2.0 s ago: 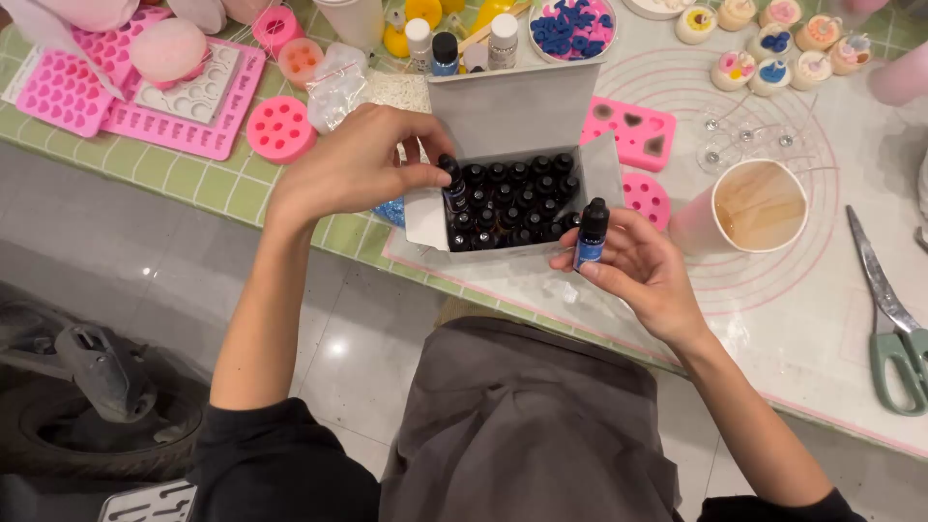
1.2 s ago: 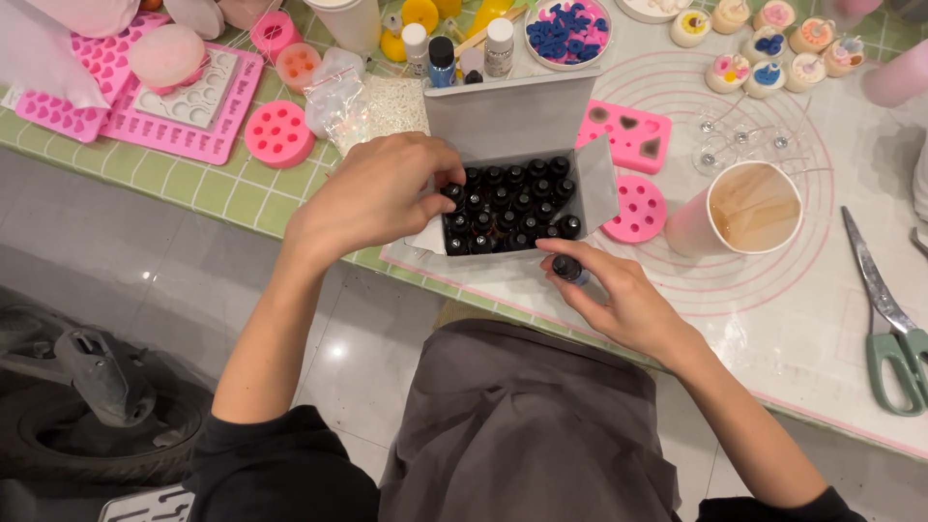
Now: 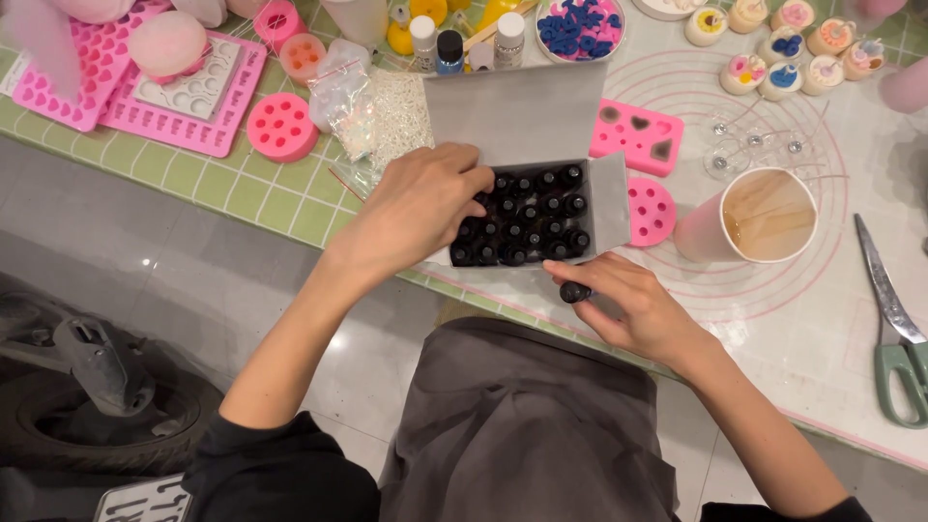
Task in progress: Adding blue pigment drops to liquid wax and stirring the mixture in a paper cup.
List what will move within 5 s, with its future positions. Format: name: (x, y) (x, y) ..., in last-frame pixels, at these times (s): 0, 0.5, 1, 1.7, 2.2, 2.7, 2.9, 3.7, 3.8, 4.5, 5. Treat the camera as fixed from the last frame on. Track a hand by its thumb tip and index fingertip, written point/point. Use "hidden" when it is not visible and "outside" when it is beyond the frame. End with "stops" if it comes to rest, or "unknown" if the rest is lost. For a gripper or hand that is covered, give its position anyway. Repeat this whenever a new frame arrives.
blue pigment dropper bottle: (577, 291) (577, 295) (579, 286) (577, 284) (598, 273) (618, 235) (620, 230) (641, 226) (644, 226) (647, 233) (645, 236)
indigo-label pigment bottle: (573, 175) (575, 184) (577, 174) (570, 173) (586, 171) (592, 192) (602, 200) (585, 152) (586, 156) (583, 171) (578, 173)
black bottle cap: (571, 291) (571, 295) (574, 285) (571, 283) (602, 264) (635, 197) (639, 197) (653, 203) (656, 202) (656, 213) (652, 215)
left hand: (475, 212)/(476, 194) (555, 221)/(561, 204) (582, 158)/(545, 145) (579, 141)/(534, 142) (570, 148)/(565, 141) (565, 166)/(611, 145) (574, 169)/(623, 159) (563, 140)/(611, 104) (565, 147)/(615, 116) (577, 159)/(610, 129) (569, 162)/(599, 135)
right hand: (580, 304)/(549, 263) (582, 306)/(550, 267) (583, 299)/(554, 257) (580, 299)/(552, 254) (583, 293)/(570, 249) (621, 236)/(588, 207) (610, 241)/(595, 201) (608, 252)/(626, 191) (611, 250)/(628, 190) (613, 255)/(637, 184) (613, 257)/(636, 190)

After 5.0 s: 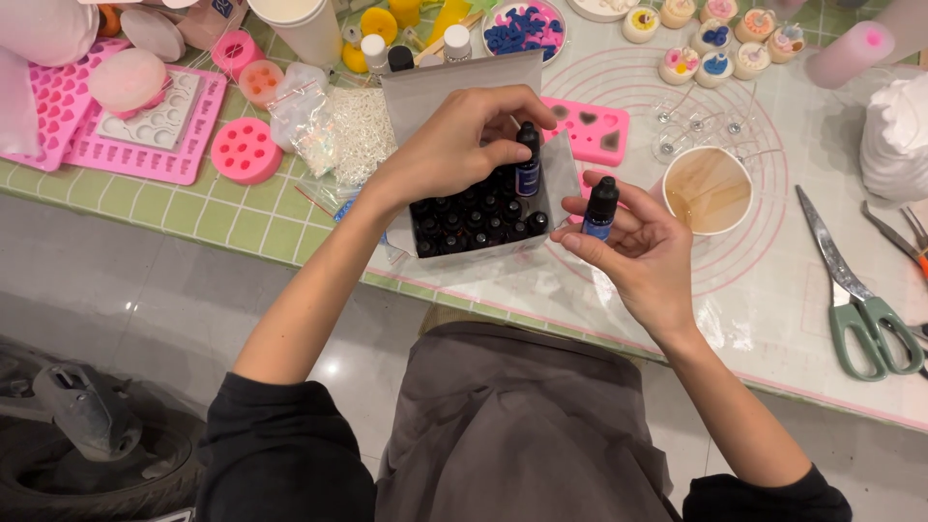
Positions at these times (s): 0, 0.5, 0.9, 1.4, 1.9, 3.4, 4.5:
blue pigment dropper bottle: (599, 218) (600, 263) (627, 281) (634, 282) (633, 277) (559, 258) (641, 296)
indigo-label pigment bottle: (528, 162) (551, 176) (602, 212) (613, 219) (605, 216) hidden hidden
purple-label pigment bottle: (538, 223) (538, 223) (538, 223) hidden hidden (527, 203) (656, 219)
black bottle cap: (603, 197) (602, 255) (635, 277) (645, 278) (645, 271) (558, 257) (661, 275)
left hand: (521, 154)/(546, 126) (533, 157)/(569, 124) (602, 180)/(624, 142) (646, 200)/(610, 177) (641, 199)/(592, 180) (532, 187)/(521, 175) (664, 190)/(630, 181)
right hand: (571, 240)/(586, 176) (585, 281)/(599, 251) (615, 299)/(624, 268) (627, 299)/(638, 261) (624, 293)/(633, 262) (562, 271)/(548, 226) (637, 314)/(643, 288)

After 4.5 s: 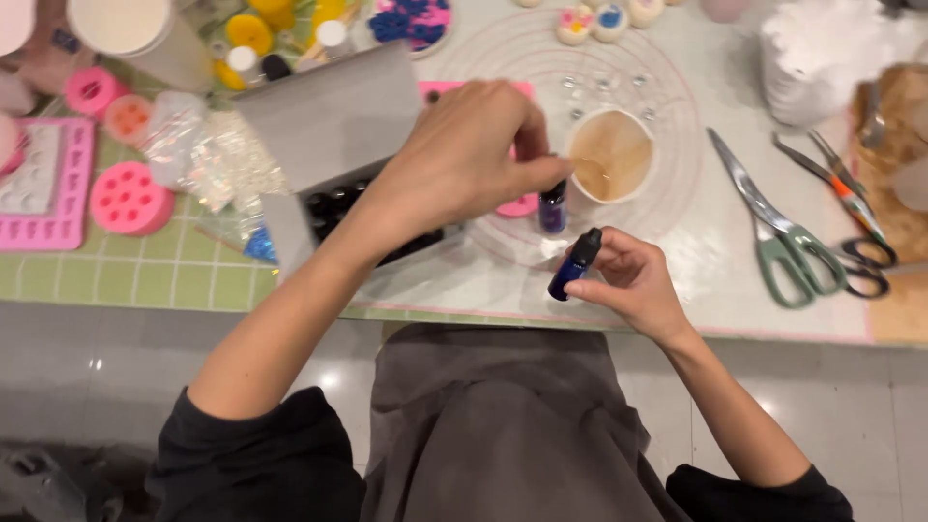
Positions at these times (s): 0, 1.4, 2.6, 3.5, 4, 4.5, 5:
blue pigment dropper bottle: (571, 270) (590, 268) (314, 317) (267, 315) (276, 214) (222, 219) (320, 140)
purple-label pigment bottle: (552, 203) (532, 224) stops
black bottle cap: (587, 245) (612, 244) (312, 276) (274, 314) (273, 206) (216, 212) (319, 133)
piece of white tissue: hidden hidden hidden hidden (157, 216) (171, 256) (234, 156)
left hand: (557, 170)/(525, 165) (597, 317)/(588, 260) outside outside outside (0, 190)/outside outside
right hand: (571, 289)/(573, 262) (597, 287)/(598, 247) (307, 293)/(276, 280) (198, 347)/(211, 311) (170, 234)/(200, 237) (123, 243)/(140, 225) (238, 151)/(250, 154)

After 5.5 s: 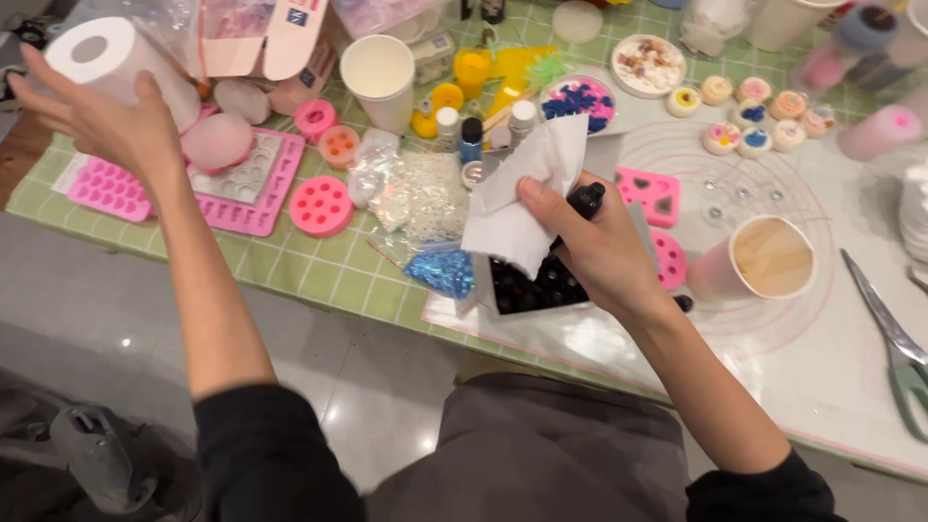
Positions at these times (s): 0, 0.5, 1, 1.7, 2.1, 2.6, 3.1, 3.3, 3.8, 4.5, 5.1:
white cardboard box of pigment bottles: (548, 268) (548, 268) (546, 251) (257, 153) (260, 160) stops
blue pigment dropper bottle: (580, 206) (765, 299) (680, 328) (603, 303) (615, 287) (609, 286) (613, 286) (603, 285) (635, 256) (655, 253) (610, 273)
black bottle cap: (587, 199) (810, 312) (704, 342) (616, 304) (644, 284) (651, 281) (689, 265) (689, 261) (740, 243) (754, 258) (722, 289)
white toilet paper roll: (123, 75) (171, 121) (171, 121) hidden hidden hidden hidden hidden hidden hidden hidden
piece of white tissue: (522, 196) (708, 289) (644, 313) (571, 295) (578, 279) (572, 267) (496, 260) (536, 262) hidden hidden hidden
left hand: (148, 91)/(29, 50) (534, 306)/(500, 257) (510, 303)/(507, 297) (290, 206)/(265, 203) (527, 317)/(507, 261) (585, 301)/(572, 264) (509, 258)/(516, 253) (548, 267)/(549, 266) (643, 291)/(633, 246) (640, 256)/(650, 242) (604, 264)/(605, 286)
right hand: (529, 192)/(514, 191) (726, 261)/(705, 256) (648, 302)/(638, 300) (575, 280)/(568, 287) (588, 258)/(567, 258) (588, 258)/(578, 238) (632, 268)/(616, 246) (636, 267)/(611, 242) (668, 238)/(670, 220) (668, 259)/(680, 234) (669, 289)/(666, 257)

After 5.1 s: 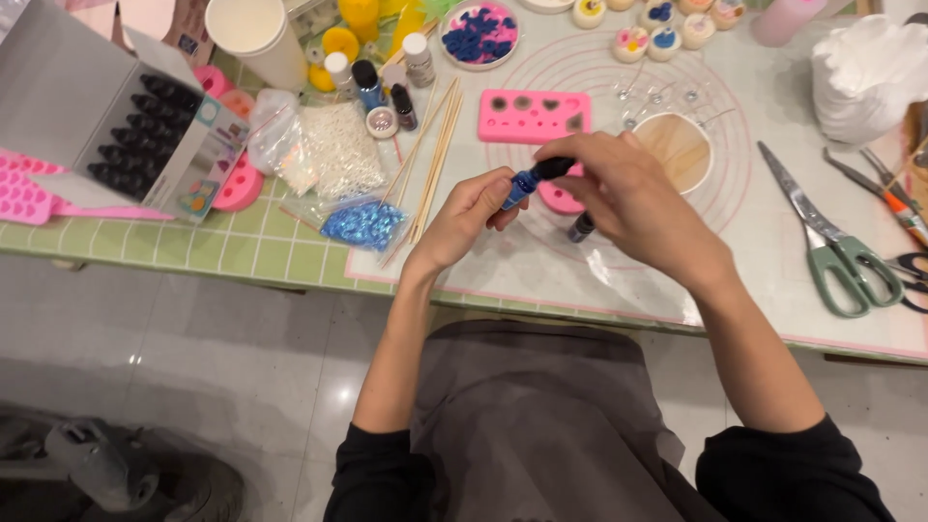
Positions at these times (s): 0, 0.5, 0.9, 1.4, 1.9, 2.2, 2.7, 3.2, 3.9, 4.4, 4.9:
blue pigment dropper bottle: (516, 190) (459, 171) (444, 181) (442, 184) (456, 188) (456, 187) (454, 186) (446, 185) (432, 181) stops
black bottle cap: (551, 168) (466, 226) (453, 173) stops
piece of white tissue: hidden hidden hidden (502, 240) (479, 223) stops
left hand: (507, 181)/(516, 204) (457, 184)/(465, 168) (448, 194)/(445, 173) (448, 195)/(445, 167) (453, 180)/(457, 181) (458, 181)/(457, 183) (455, 179)/(452, 182) (442, 177)/(445, 179) (409, 173)/(432, 172) stops
right hand: (555, 191)/(544, 158) (468, 242)/(461, 219) (491, 244)/(495, 174) (514, 242)/(514, 217) (487, 224)/(486, 194) (491, 224)/(491, 200) (494, 226)/(494, 203) (494, 226)/(495, 200) (494, 225)/(493, 196) (493, 226)/(492, 196) (494, 228)/(488, 210)

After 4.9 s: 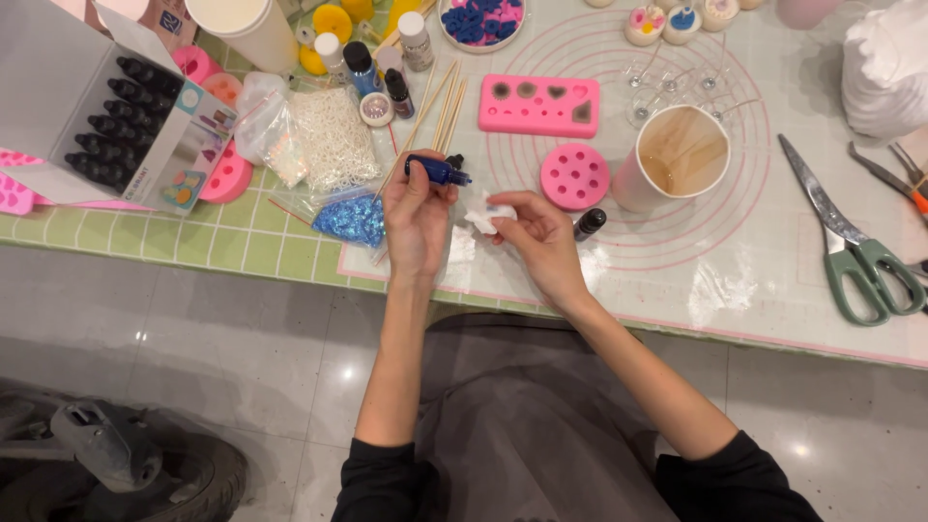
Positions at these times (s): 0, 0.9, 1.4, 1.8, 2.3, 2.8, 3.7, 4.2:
blue pigment dropper bottle: (435, 170) (488, 134) (430, 126) (375, 131) (445, 82) (679, 76) (695, 122) (693, 125)
purple-label pigment bottle: (589, 225) (589, 225) (584, 226) (474, 138) (476, 132) stops
piece of white tissue: (487, 216) (646, 279) (607, 251) hidden hidden hidden hidden hidden
paper cup of liquid wax: (673, 157) (673, 157) (673, 157) (673, 157) (673, 157) (689, 152) (699, 157) (694, 161)
left hand: (411, 163)/(437, 160) (460, 142)/(495, 131) (410, 143)/(440, 130) (354, 150)/(380, 125) (414, 99)/(444, 85) (691, 79)/(685, 69) (719, 151)/(692, 122) (715, 154)/(684, 126)
right hand: (498, 221)/(492, 201) (653, 279)/(634, 279) (568, 240)/(583, 218) (463, 153)/(472, 129) (516, 199)/(515, 168) (645, 213)/(708, 99) (641, 205)/(685, 134) (640, 207)/(679, 140)

